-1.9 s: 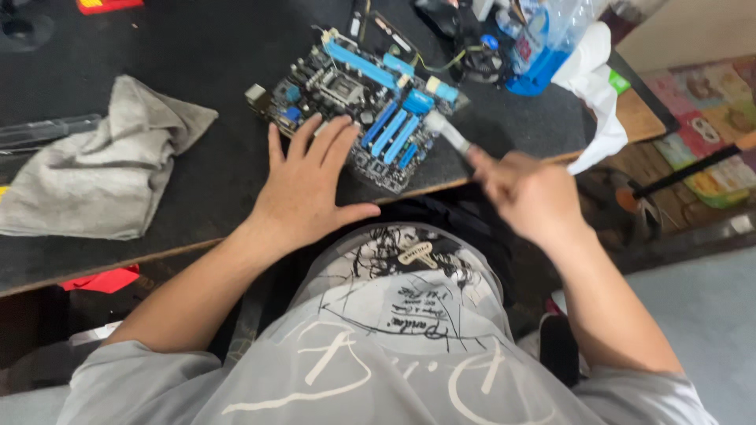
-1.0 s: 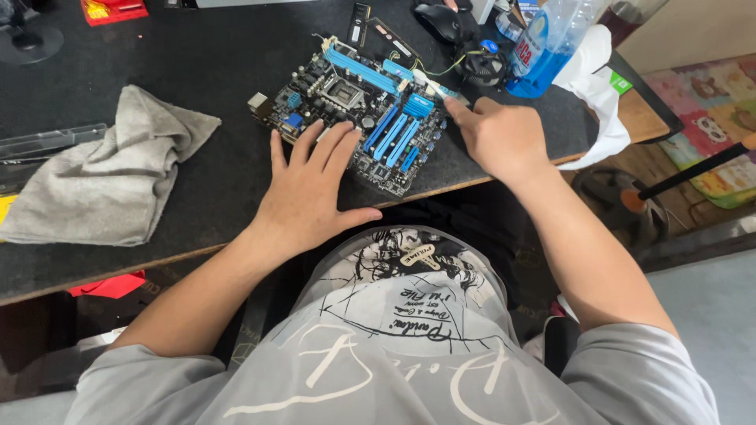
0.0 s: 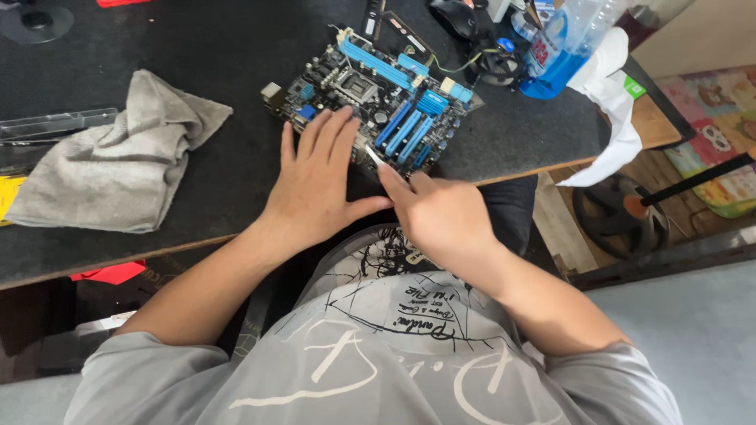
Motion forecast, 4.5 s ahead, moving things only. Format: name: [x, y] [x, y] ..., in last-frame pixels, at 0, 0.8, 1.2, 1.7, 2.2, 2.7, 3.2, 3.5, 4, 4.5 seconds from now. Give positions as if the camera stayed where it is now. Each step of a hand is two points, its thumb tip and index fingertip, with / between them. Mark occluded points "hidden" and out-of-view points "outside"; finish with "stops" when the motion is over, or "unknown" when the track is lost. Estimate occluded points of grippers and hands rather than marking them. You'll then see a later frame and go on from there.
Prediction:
white and pink toothbrush: [383, 166] [441, 204] [425, 202] [429, 173] [449, 195] [411, 170] [451, 168] [387, 103] [403, 134] [411, 178]
left hand: [391, 202]/[354, 120] [320, 165]/[295, 95] [321, 167]/[297, 100] [328, 154]/[313, 138] [331, 168]/[318, 131] [351, 176]/[341, 154] stops
right hand: [400, 188]/[386, 169] [468, 237]/[451, 211] [446, 236]/[427, 209] [450, 194]/[436, 177] [486, 228]/[455, 201] [431, 203]/[415, 172] [480, 201]/[461, 172] [407, 119]/[389, 105] [425, 149]/[403, 137] [428, 217]/[411, 188]

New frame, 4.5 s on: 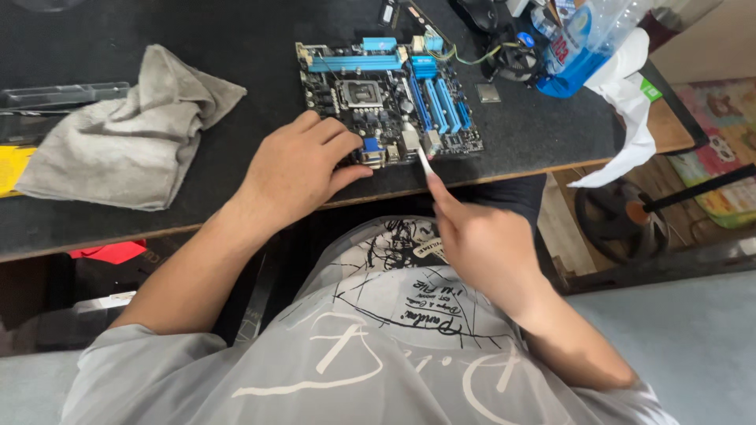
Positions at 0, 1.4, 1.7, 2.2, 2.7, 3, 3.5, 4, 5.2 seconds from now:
white and pink toothbrush: [429, 172] [512, 153] [498, 117] [480, 164] [507, 147] [542, 138] [538, 83] [531, 77] [601, 107]
left hand: [367, 169]/[357, 146] [365, 169]/[358, 146] [365, 170]/[360, 148] [364, 168]/[358, 147] [363, 169]/[361, 146] [363, 167]/[361, 145] [364, 172]/[361, 142] [419, 220]/[429, 188] [304, 84]/[312, 79]
right hand: [444, 213]/[428, 183] [523, 176]/[517, 150] [467, 144]/[458, 125] [495, 197]/[483, 172] [494, 201]/[488, 195] [499, 168]/[490, 148] [516, 114]/[525, 85] [505, 106]/[506, 96] [492, 105]/[485, 88]

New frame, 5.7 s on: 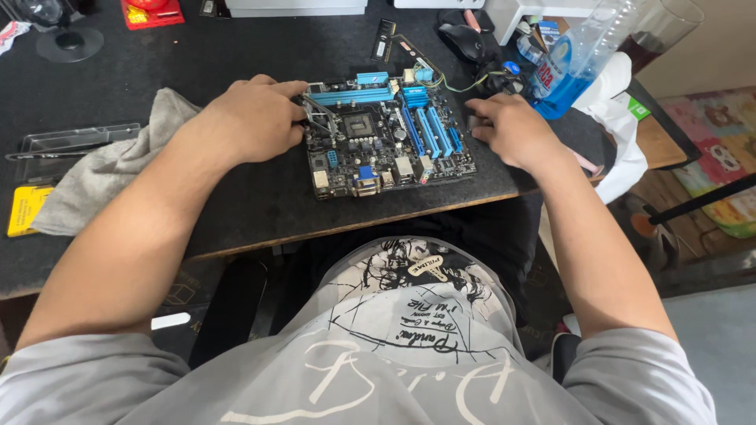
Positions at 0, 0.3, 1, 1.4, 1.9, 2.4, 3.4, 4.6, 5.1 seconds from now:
square silver CPU chip: [476, 122] [480, 116] [415, 114] [407, 119] [398, 105] [384, 112] [371, 102] [357, 119] [361, 122]
left hand: [300, 128]/[301, 123] [306, 130]/[301, 122] [405, 150]/[397, 98] [399, 138]/[391, 103] [376, 107]/[377, 94] [381, 124]/[385, 84] [369, 117]/[349, 110] [361, 133]/[349, 107] [365, 133]/[353, 115]
right hand: [475, 130]/[470, 103] [476, 112]/[470, 107] [425, 99]/[423, 81] [418, 108]/[419, 88] [394, 121]/[399, 77] [398, 103]/[390, 88] [376, 98]/[379, 74] [390, 99]/[383, 85] [401, 105]/[396, 95]

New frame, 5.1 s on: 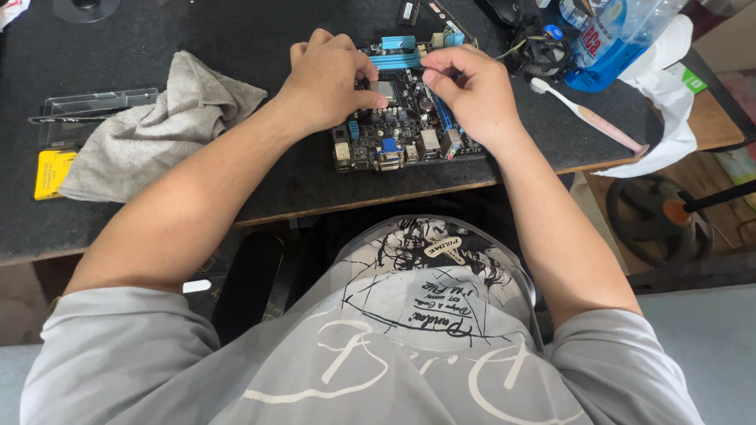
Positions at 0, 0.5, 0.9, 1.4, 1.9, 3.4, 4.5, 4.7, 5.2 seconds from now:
square silver CPU chip: [383, 92] [384, 92] [384, 93] [385, 93] [385, 92] [378, 91] [380, 55] [374, 51] [373, 64]
left hand: [387, 104]/[374, 84] [385, 100]/[375, 88] [385, 98]/[381, 88] [389, 99]/[382, 88] [389, 100]/[380, 91] [328, 75]/[320, 62] [341, 55]/[337, 53] [361, 59]/[355, 61] [366, 62]/[355, 79]
right hand: [427, 74]/[422, 62] [429, 77]/[423, 70] [429, 78]/[424, 71] [430, 78]/[424, 72] [430, 78]/[424, 72] [374, 91]/[373, 86] [382, 50]/[373, 31] [380, 49]/[383, 32] [377, 95]/[366, 50]

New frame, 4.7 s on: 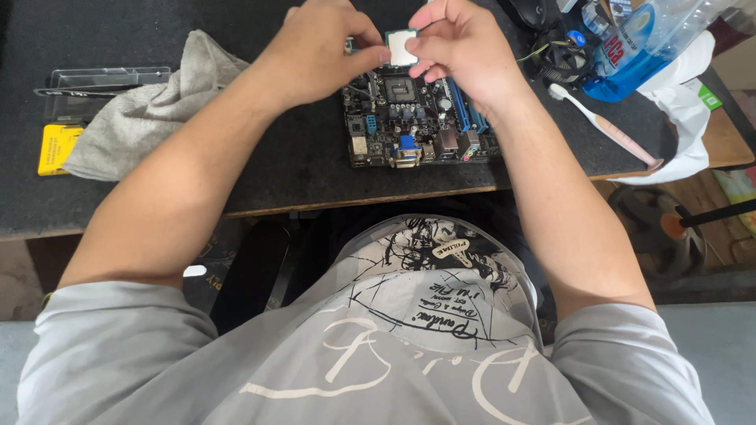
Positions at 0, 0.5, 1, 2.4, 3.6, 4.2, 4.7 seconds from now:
square silver CPU chip: [402, 47] [400, 61] [401, 82] [399, 86] [406, 79] [400, 45] [402, 83]
left hand: [388, 55]/[381, 57] [393, 58]/[379, 75] [384, 47]/[376, 52] [382, 58]/[378, 57] [403, 79]/[391, 81] [393, 46]/[389, 68] [383, 37]/[381, 39]
right hand: [408, 46]/[412, 29] [400, 93]/[393, 46] [404, 103]/[400, 90] [398, 101]/[393, 87] [380, 63]/[383, 33] [387, 63]/[391, 19] [403, 104]/[399, 88]

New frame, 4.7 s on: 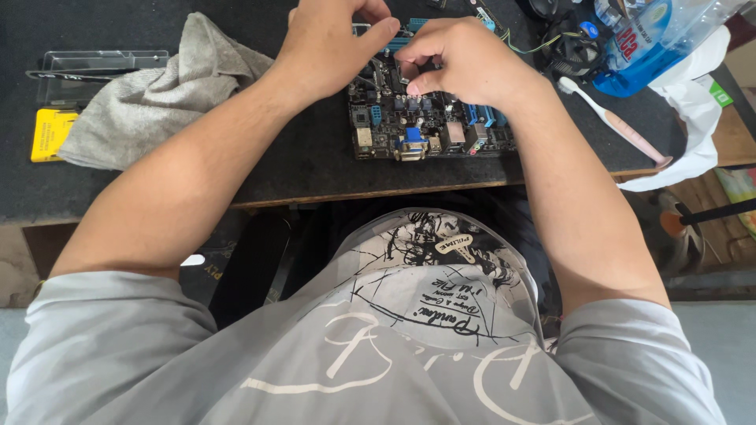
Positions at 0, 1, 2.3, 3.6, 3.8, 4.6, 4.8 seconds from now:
black and blue motherboard: [423, 99] [423, 99] [427, 93] [418, 114] stops
left hand: [391, 23]/[388, 26] [392, 30]/[390, 26] [386, 95]/[379, 51] [413, 75]/[417, 75] [405, 91]/[396, 99] [415, 90]/[410, 73] [418, 95]/[414, 76]
right hand: [409, 94]/[406, 77] [404, 89]/[393, 68] [465, 59]/[459, 36] [518, 74]/[518, 64] [537, 72]/[530, 70] [519, 79]/[515, 76] [518, 78]/[515, 76]

